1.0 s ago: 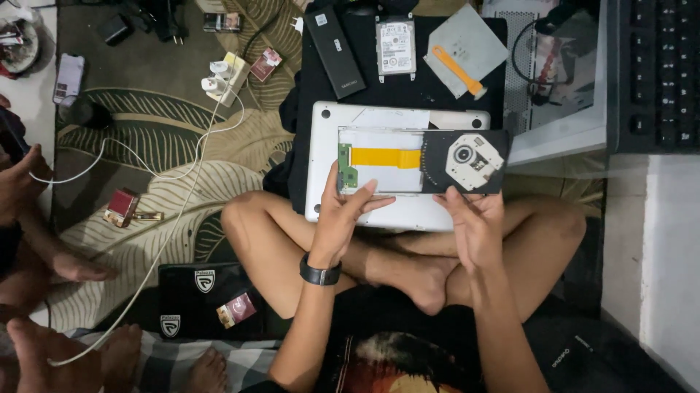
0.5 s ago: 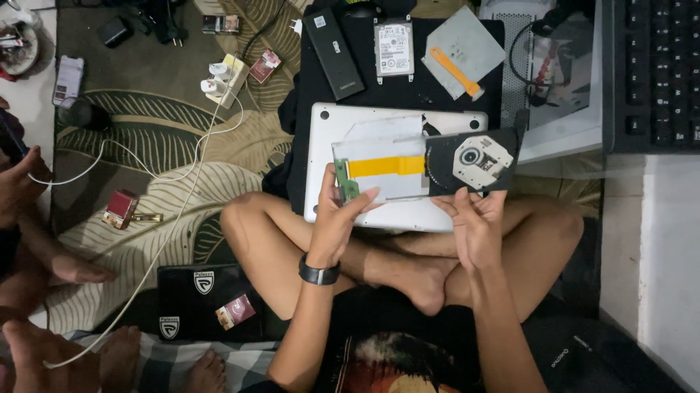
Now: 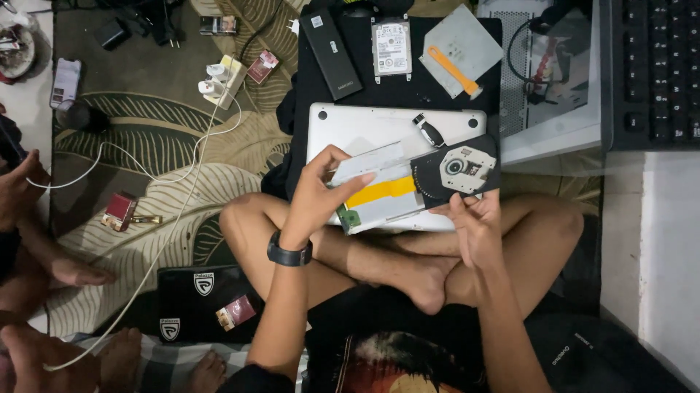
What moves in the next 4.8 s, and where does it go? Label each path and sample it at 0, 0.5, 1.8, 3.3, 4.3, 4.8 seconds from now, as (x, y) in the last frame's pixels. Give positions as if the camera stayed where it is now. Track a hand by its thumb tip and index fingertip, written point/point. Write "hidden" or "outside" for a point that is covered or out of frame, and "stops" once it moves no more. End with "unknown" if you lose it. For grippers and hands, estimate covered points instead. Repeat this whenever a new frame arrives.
left hand: (369, 180)/(353, 169) (385, 170)/(372, 147) (382, 168)/(372, 147) (385, 172)/(371, 150) (389, 165)/(386, 144) (387, 163)/(384, 143)
right hand: (457, 198)/(475, 171) (461, 203)/(475, 179) (405, 156)/(407, 147) (418, 156)/(418, 157) (415, 150)/(419, 157) (414, 151)/(416, 158)

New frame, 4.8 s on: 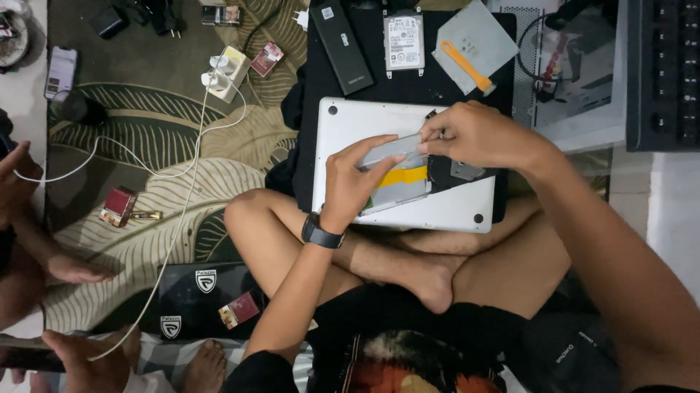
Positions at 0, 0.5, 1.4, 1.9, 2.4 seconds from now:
left hand: (399, 158)/(396, 138) (395, 164)/(383, 147) (407, 189)/(400, 164) stops
right hand: (425, 146)/(427, 154) (429, 163)/(419, 150) (436, 192)/(418, 174) (435, 193)/(417, 174) (431, 196)/(415, 174)

